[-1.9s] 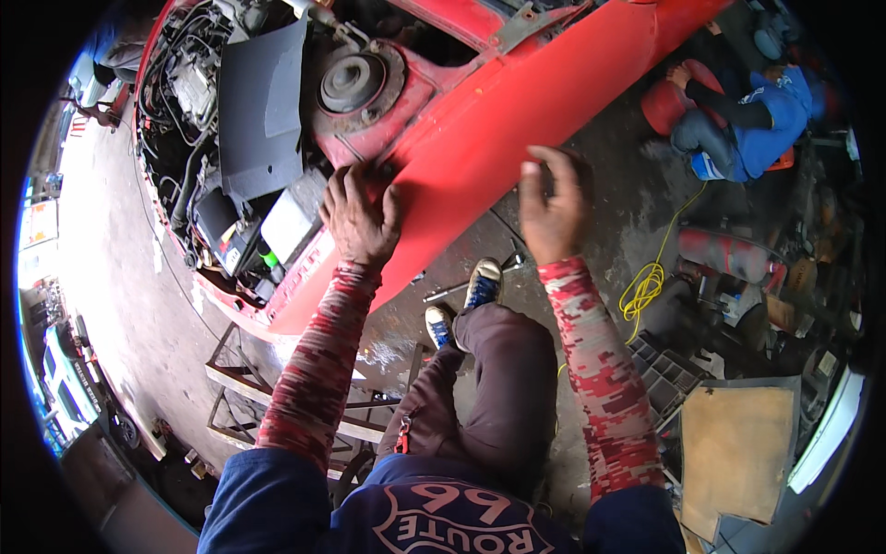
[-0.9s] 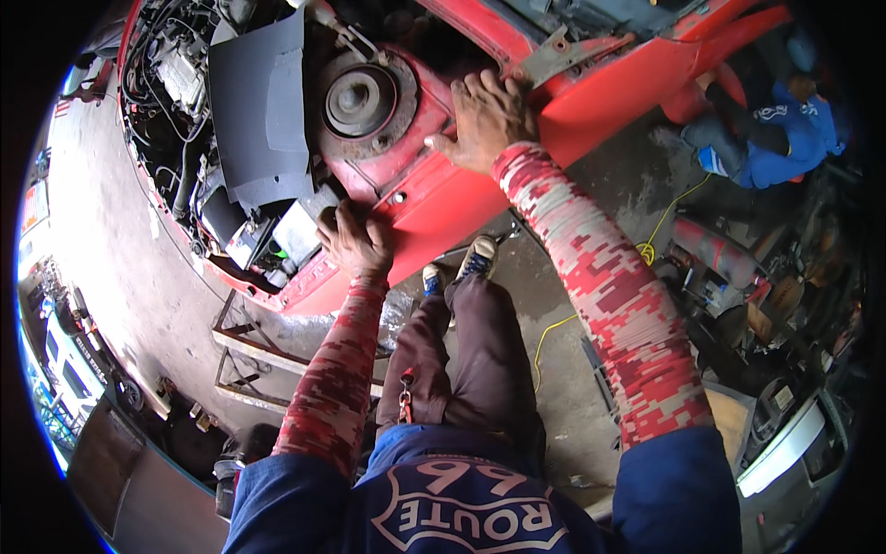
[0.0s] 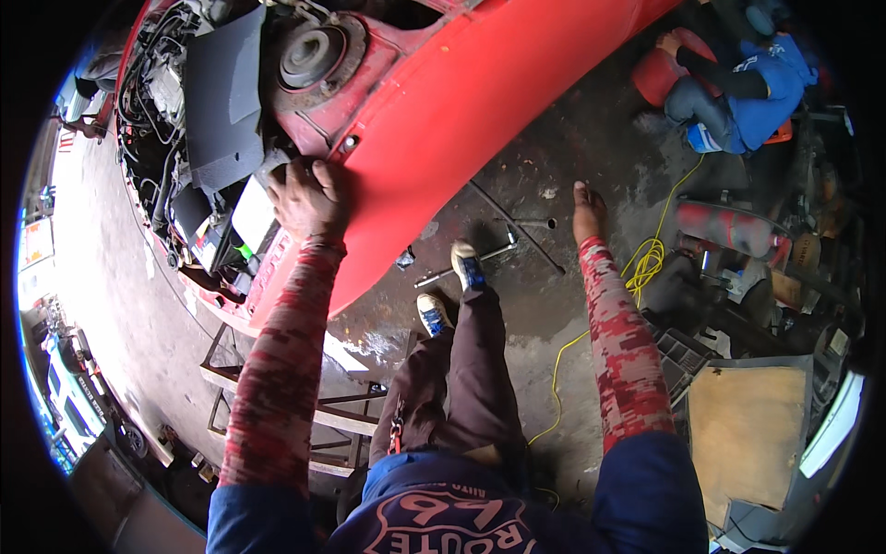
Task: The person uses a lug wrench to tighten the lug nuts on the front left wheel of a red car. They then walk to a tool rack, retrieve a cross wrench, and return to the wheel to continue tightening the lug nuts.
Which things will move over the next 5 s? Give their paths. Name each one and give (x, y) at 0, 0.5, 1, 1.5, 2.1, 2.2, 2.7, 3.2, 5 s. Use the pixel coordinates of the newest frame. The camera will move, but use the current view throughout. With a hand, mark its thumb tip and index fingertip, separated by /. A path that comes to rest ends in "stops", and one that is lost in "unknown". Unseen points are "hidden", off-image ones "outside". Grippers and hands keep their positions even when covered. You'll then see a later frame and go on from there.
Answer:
dark metal cross lug wrench: (514, 222) (519, 230) (515, 226) (515, 225) (515, 222) (513, 222) (589, 311) (574, 358) hidden
chrome breaker bar with socket: (468, 263) (468, 263) (468, 263) (468, 263) (468, 263) (468, 263) (468, 263) (463, 264) (376, 512)
left hand: (321, 162)/(302, 159) (296, 168)/(288, 164) (269, 179)/(262, 167) (241, 189)/(242, 179) (253, 196)/(250, 179) (253, 192)/(245, 176) (449, 276)/(444, 259) (471, 263)/(470, 255) (377, 534)/(398, 521)
right hand: (575, 180)/(579, 184) (508, 241)/(511, 248) (507, 241)/(521, 240) (578, 190)/(562, 193) (509, 222)/(516, 226) (506, 223)/(509, 227) (583, 301)/(583, 314) (566, 356)/(570, 356) (345, 526)/(350, 514)

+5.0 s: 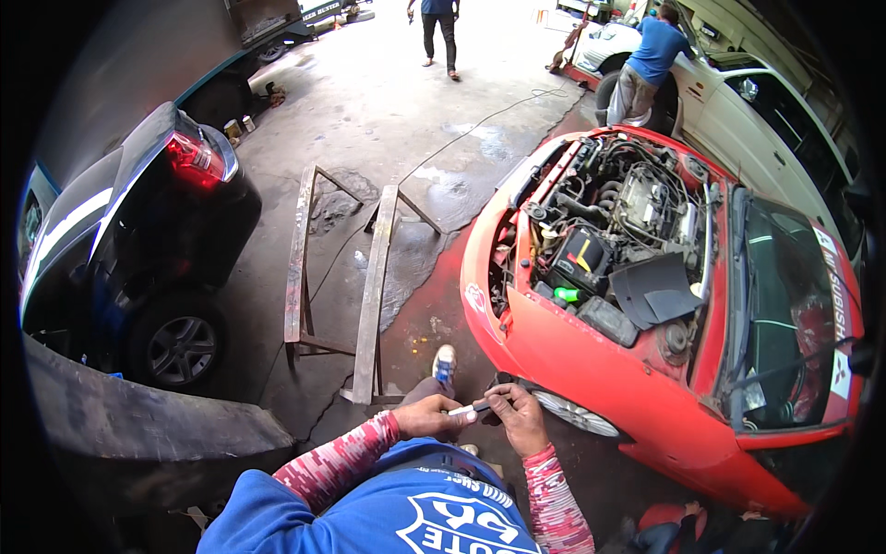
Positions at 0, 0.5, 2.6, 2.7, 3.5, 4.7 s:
chrome breaker bar with socket: (457, 414) (405, 202) (574, 37) (579, 38) (683, 74) (743, 188)
left hand: (477, 423)/(467, 435) (417, 202)/(406, 223) (571, 38)/(573, 40) (576, 39)/(578, 41) (684, 75)/(683, 79) (750, 193)/(744, 191)
right hand: (497, 398)/(491, 399) (424, 192)/(424, 197) (588, 42)/(585, 44) (594, 43)/(590, 44) (693, 79)/(689, 80) (780, 246)/(779, 247)

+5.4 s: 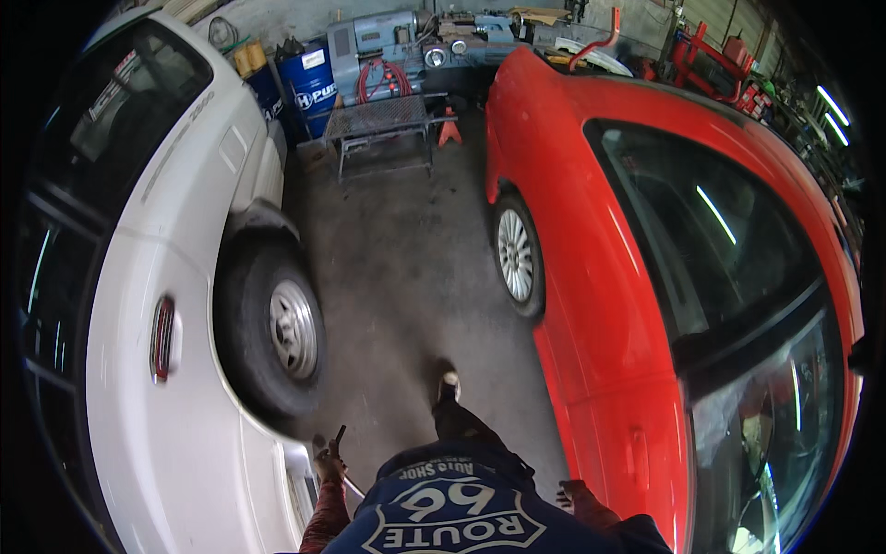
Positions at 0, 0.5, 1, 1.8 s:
chrome breaker bar with socket: (334, 464) (338, 335) (341, 177) (450, 64)
left hand: (331, 441)/(336, 451) (343, 312)/(343, 330) (350, 165)/(347, 171) (459, 59)/(456, 64)
right hand: (558, 484)/(558, 486) (457, 210)/(456, 216) (492, 127)/(492, 132) (552, 59)/(555, 62)

